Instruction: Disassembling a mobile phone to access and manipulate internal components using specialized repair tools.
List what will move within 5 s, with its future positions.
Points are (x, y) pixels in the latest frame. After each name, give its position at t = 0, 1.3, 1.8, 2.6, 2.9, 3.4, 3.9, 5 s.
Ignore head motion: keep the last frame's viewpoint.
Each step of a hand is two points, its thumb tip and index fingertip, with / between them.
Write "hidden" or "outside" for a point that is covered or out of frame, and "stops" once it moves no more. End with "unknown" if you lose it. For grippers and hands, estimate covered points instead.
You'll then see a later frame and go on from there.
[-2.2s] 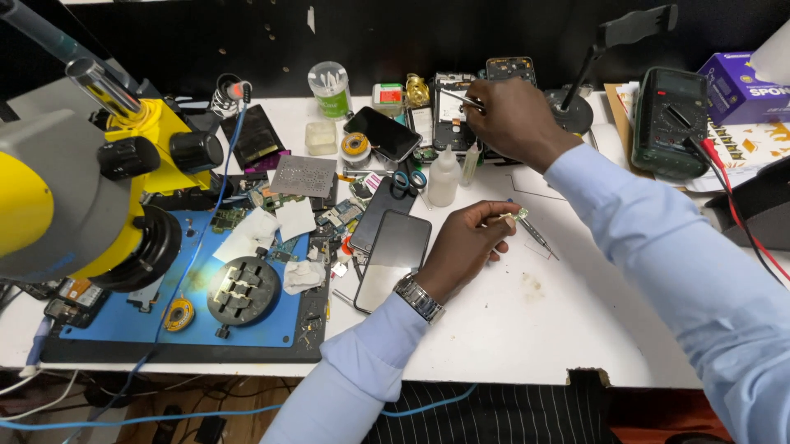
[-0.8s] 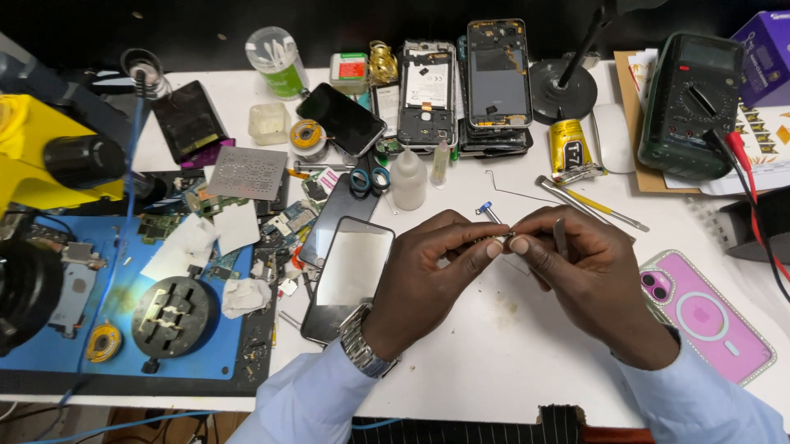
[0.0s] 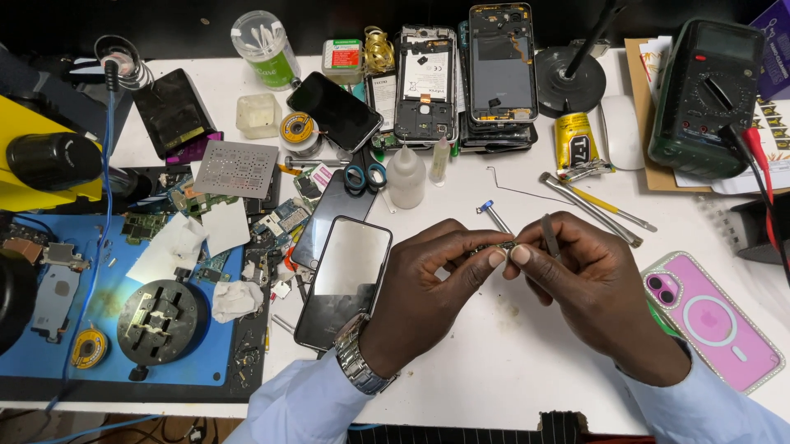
metal tweezers: (551, 237) (543, 223) (534, 233) (519, 239) (513, 243) (510, 261) (530, 242) (484, 303)
small green circuit board: (501, 247) (495, 241) (499, 244) (493, 251) (484, 255) (468, 266) (483, 243) (453, 320)
round grey circuit board holder: (162, 323) (162, 323) (162, 323) (162, 323) (162, 323) (161, 318) (363, 378) (457, 335)
left hand: (498, 255)/(509, 240) (492, 250)/(498, 233) (486, 245)/(491, 224) (484, 244)/(486, 237) (448, 287)/(454, 259) (206, 344)/(122, 308) (403, 441)/(356, 350) (460, 368)/(449, 297)
right hand: (520, 251)/(532, 267) (521, 242)/(514, 249) (504, 260)/(504, 236) (499, 260)/(500, 240) (501, 263)/(503, 252) (486, 279)/(485, 260) (499, 259)/(500, 237) (468, 331)/(455, 311)

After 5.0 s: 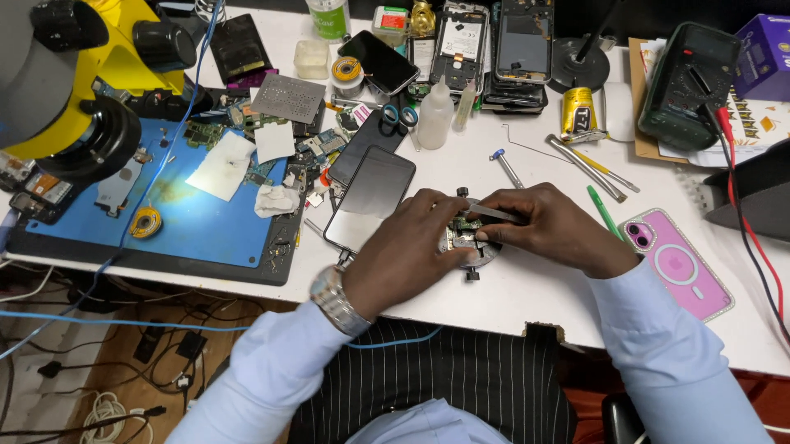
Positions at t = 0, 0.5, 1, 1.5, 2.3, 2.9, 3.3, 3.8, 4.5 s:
metal tweezers: (494, 212) (496, 206) (504, 260) (495, 268) (508, 260) stops
small green circuit board: (467, 226) (459, 228) (462, 243) (472, 233) (485, 227) stops
round grey circuit board holder: (469, 237) (469, 237) (472, 239) (477, 231) (485, 228) stops
left hand: (470, 256)/(466, 205) (452, 254)/(460, 213) (463, 258)/(453, 230) (463, 245)/(456, 236) (476, 248)/(474, 233) (476, 245)/(474, 241) stops
right hand: (479, 234)/(469, 219) (480, 216)/(475, 209) (485, 253)/(494, 247) (502, 274)/(516, 260) (514, 268)/(524, 261) stops

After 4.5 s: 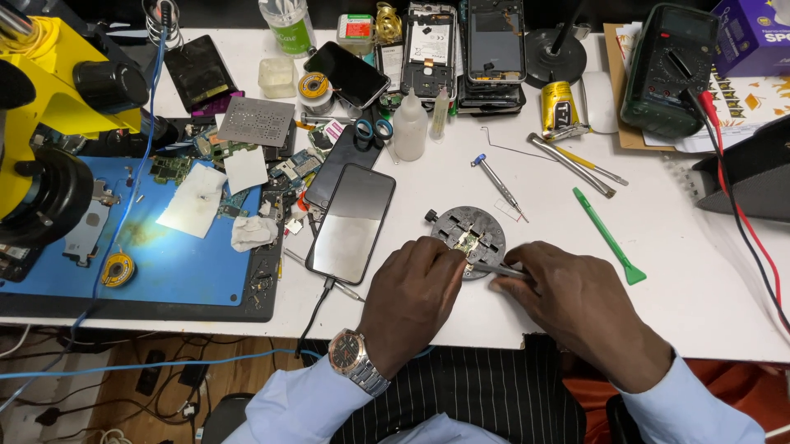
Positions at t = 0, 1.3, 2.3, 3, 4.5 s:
left hand: (462, 259)/(460, 259) (459, 260)/(446, 255) (459, 261)/(462, 257) (457, 258)/(465, 245) (461, 266)/(441, 271)

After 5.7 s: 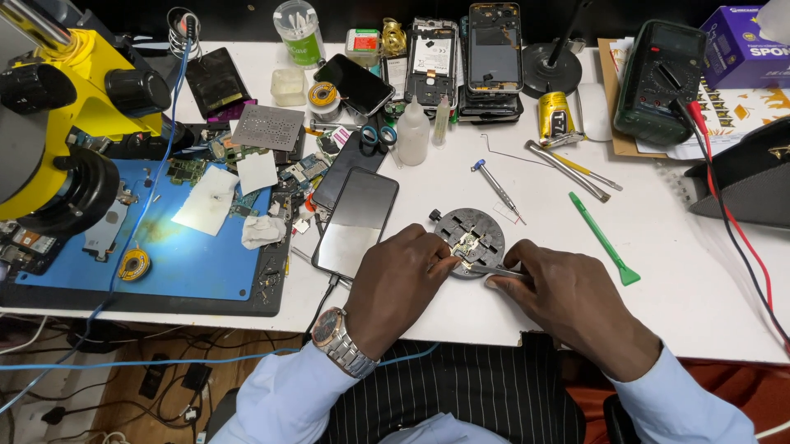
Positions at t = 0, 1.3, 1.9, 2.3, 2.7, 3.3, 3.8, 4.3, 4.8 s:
metal tweezers: (495, 270) (485, 257) (499, 271) stops
right hand: (501, 280)/(512, 267) (484, 258)/(479, 226) (499, 279)/(513, 270) (504, 283)/(513, 274) (504, 281)/(510, 269) (500, 282)/(513, 272) (497, 278)/(514, 273) (501, 276)/(517, 278) (505, 281)/(511, 269)

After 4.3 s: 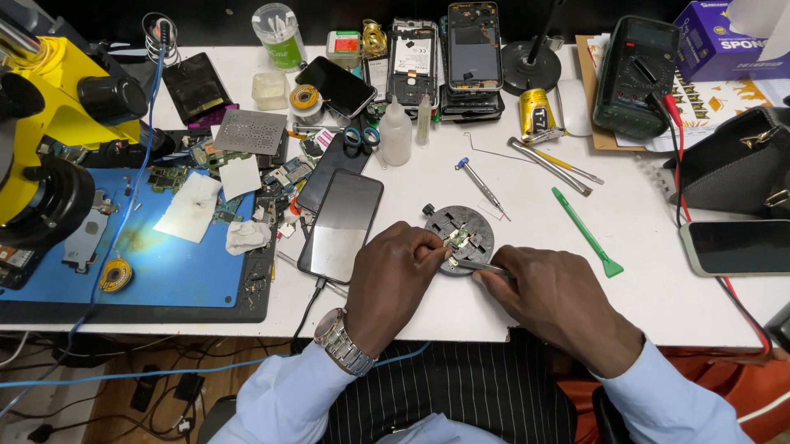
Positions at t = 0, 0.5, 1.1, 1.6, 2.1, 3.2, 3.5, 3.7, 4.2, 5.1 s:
metal tweezers: (483, 266) (481, 271) (482, 269) (481, 267) (480, 268) (484, 246) (487, 250) (486, 253) (487, 251) (488, 246)
left hand: (448, 254)/(438, 251) (445, 253)/(437, 249) (443, 253)/(436, 250) (443, 252)/(437, 252) (444, 252)/(437, 249) (446, 253)/(445, 236) stops
right hand: (486, 273)/(502, 275) (490, 278)/(496, 266) (487, 278)/(503, 269) (486, 276)/(501, 278) (484, 274)/(499, 276) (491, 258)/(497, 254) (490, 259)/(494, 248) (488, 260)/(493, 247) (494, 263)/(492, 246) (495, 257)/(496, 250)

